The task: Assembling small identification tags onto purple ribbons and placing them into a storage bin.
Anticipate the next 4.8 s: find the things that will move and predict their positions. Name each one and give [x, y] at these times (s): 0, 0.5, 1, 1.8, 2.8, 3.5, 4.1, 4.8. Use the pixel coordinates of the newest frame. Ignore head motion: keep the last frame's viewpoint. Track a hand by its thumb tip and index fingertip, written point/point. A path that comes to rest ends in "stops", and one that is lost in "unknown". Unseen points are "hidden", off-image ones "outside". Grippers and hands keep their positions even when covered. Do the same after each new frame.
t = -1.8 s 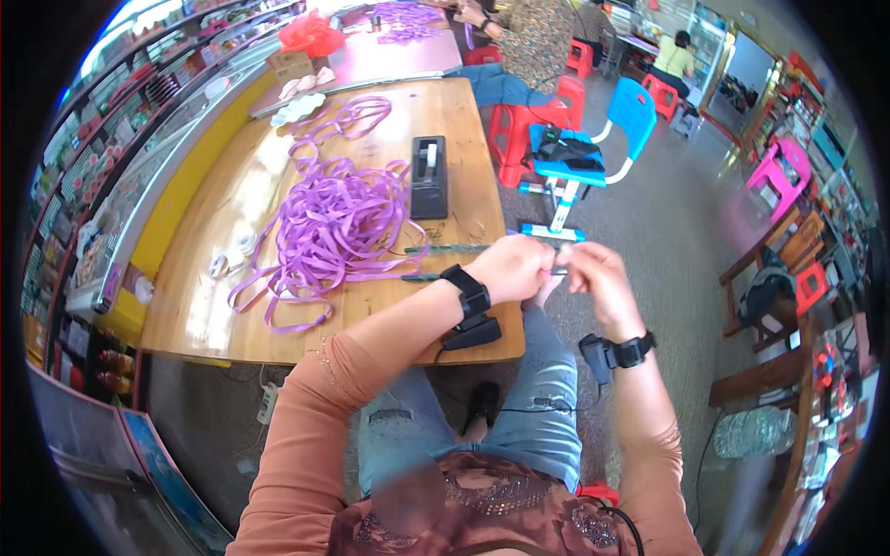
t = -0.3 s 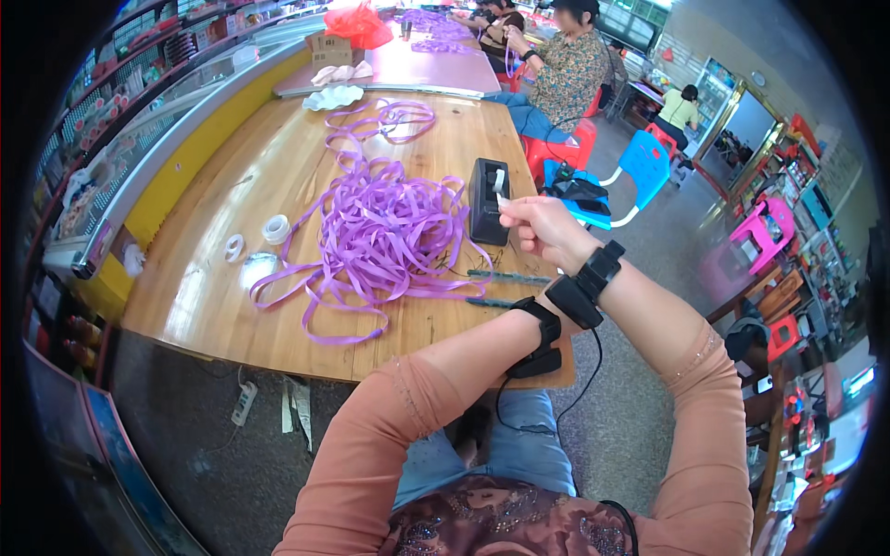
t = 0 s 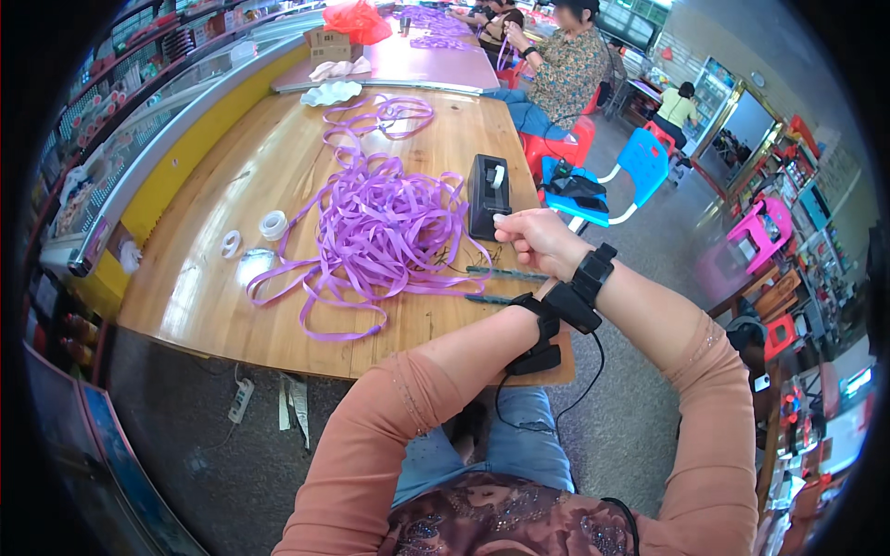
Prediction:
small piece of clear tape: [496, 217] [543, 211] [584, 304] hidden hidden hidden hidden hidden
left hand: [579, 295]/[594, 282] [580, 308]/[584, 306] [569, 325]/[571, 322] unknown
right hand: [496, 219]/[503, 231] [542, 214]/[541, 220] [591, 296]/[586, 296] [583, 299]/[577, 299] [576, 298]/[572, 277] [567, 304]/[542, 302] [560, 308]/[548, 310] [572, 306]/[561, 306]

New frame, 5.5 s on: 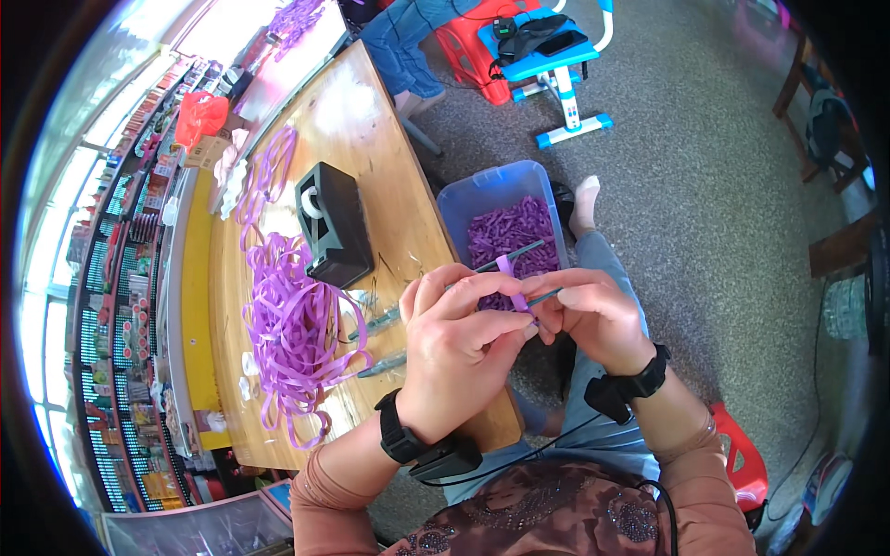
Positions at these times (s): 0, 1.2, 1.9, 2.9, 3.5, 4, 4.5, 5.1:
right hand: [563, 287]/[528, 293] [527, 278]/[517, 287] [521, 288]/[500, 294] [530, 235]/[508, 288] [532, 270]/[509, 256] [516, 272]/[506, 266] [514, 275]/[513, 269] [563, 260]/[527, 269]

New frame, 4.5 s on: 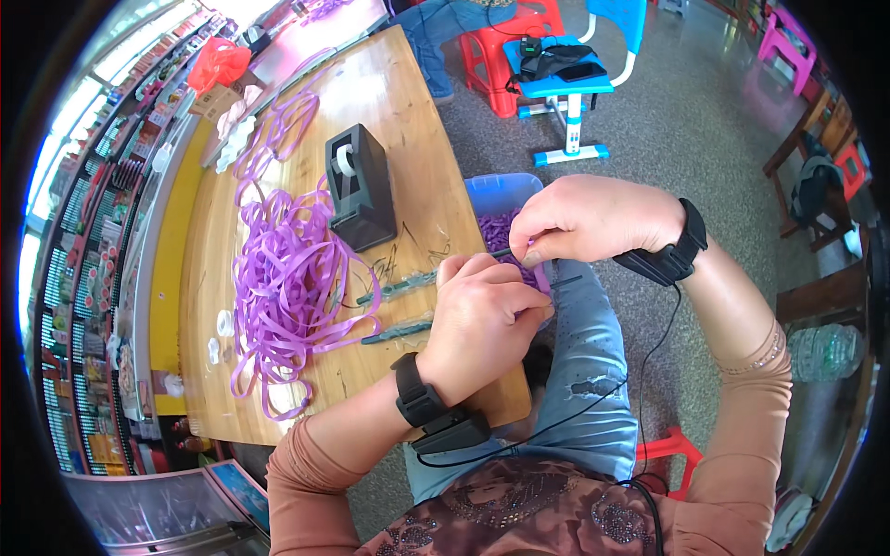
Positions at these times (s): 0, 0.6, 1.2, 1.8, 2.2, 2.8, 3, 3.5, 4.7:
purple ribbon loop: [540, 275] [538, 268] [538, 262] [611, 291] [576, 394] [516, 441] [502, 427] [492, 466] hidden
left hand: [540, 312]/[541, 307] [539, 311]/[541, 307] [537, 307]/[542, 307] [548, 274]/[556, 254] [561, 367]/[574, 356] [500, 440]/[519, 423] [496, 444]/[516, 431] [484, 481]/[501, 470] [381, 387]/[396, 373]
right hand: [537, 262]/[533, 258] [580, 255]/[550, 257] [543, 245]/[547, 269] [612, 282]/[590, 286] [582, 396]/[560, 392] [526, 457]/[517, 454] [520, 449]/[516, 444] [510, 473]/[501, 474] [541, 369]/[538, 372]

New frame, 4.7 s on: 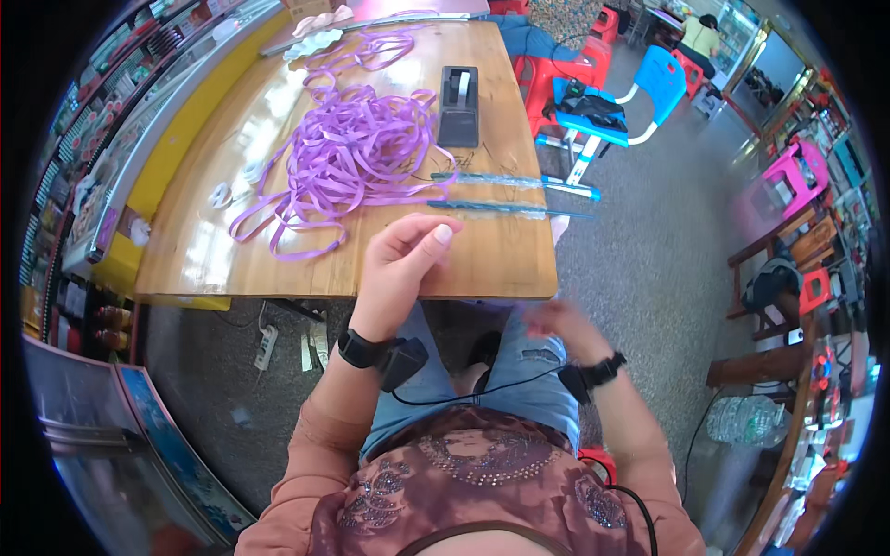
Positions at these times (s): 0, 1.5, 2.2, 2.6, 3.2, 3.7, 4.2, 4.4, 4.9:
purple ribbon loop: hidden [420, 90] [533, 104] [629, 267] [603, 204] [567, 206] [548, 238] [546, 251] [565, 292]
left hand: [443, 234]/[455, 231] [492, 256]/[483, 260] [472, 226]/[470, 214] [612, 273]/[612, 289] [567, 175]/[563, 174] [556, 188]/[566, 188] [559, 191]/[558, 187] [556, 189]/[552, 185] [590, 230]/[592, 222]
right hand: [531, 308]/[524, 315] [411, 63]/[414, 66] [582, 11]/[574, 29] [661, 244]/[659, 246] [613, 205]/[607, 206] [567, 182]/[559, 191] [552, 265]/[538, 262] [539, 298]/[528, 298] [564, 335]/[558, 335]

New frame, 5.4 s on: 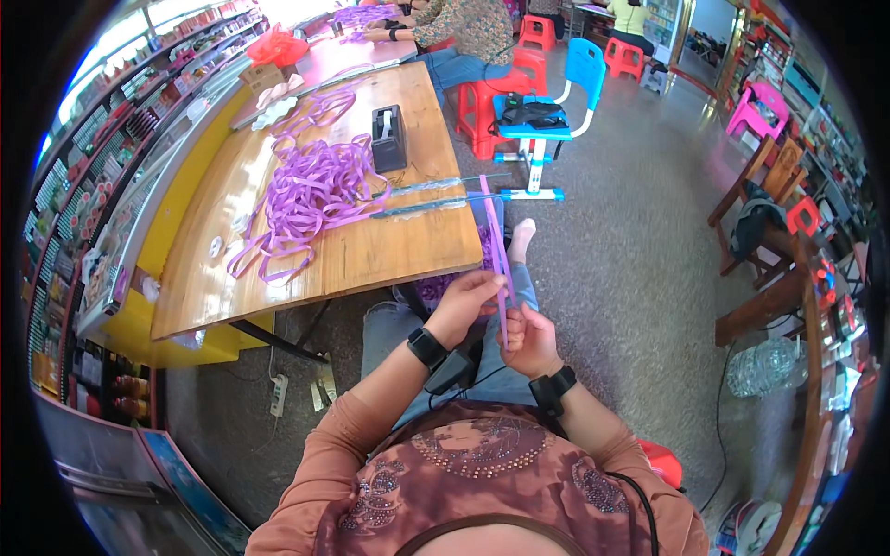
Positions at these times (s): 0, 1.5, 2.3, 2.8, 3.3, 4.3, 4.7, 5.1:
right hand: [525, 303]/[518, 316] [492, 228]/[489, 233] [491, 222]/[490, 232] [496, 211]/[495, 221] [497, 208]/[500, 224] [493, 215]/[496, 232] [493, 222]/[500, 235] [492, 223]/[499, 228]

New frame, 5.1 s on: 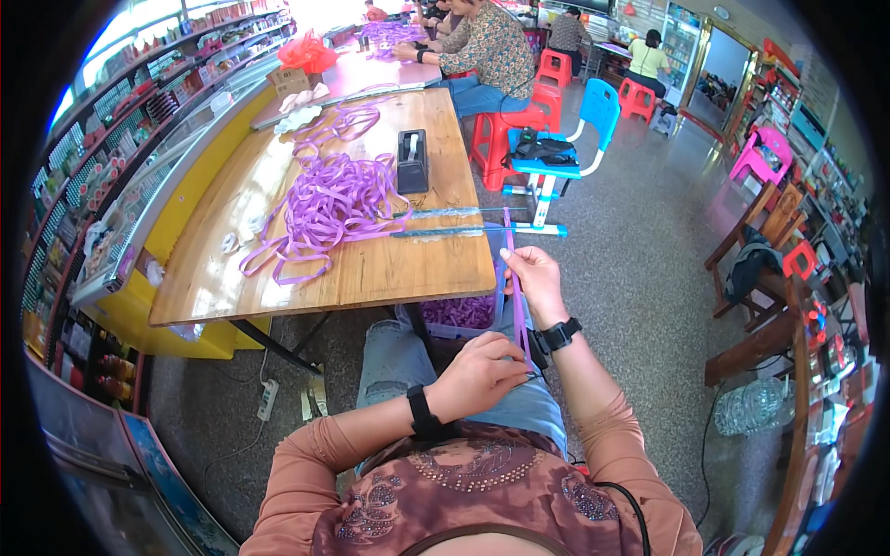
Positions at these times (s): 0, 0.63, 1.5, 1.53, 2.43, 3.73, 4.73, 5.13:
purple ribbon loop: [517, 295] [520, 295] [525, 291] [525, 290] [513, 185] [509, 242] [510, 253] [510, 263]
left hand: [523, 379]/[527, 370] [528, 378]/[532, 369] [529, 380]/[543, 363] [529, 380]/[544, 361] [499, 172]/[504, 155] [512, 215]/[497, 223] stops
right hand: [504, 253]/[510, 259] [507, 246]/[505, 254] [514, 244]/[511, 256] [517, 245]/[513, 256] [513, 164]/[511, 161] [507, 257]/[505, 263] [516, 268]/[500, 273] [512, 305]/[507, 310]

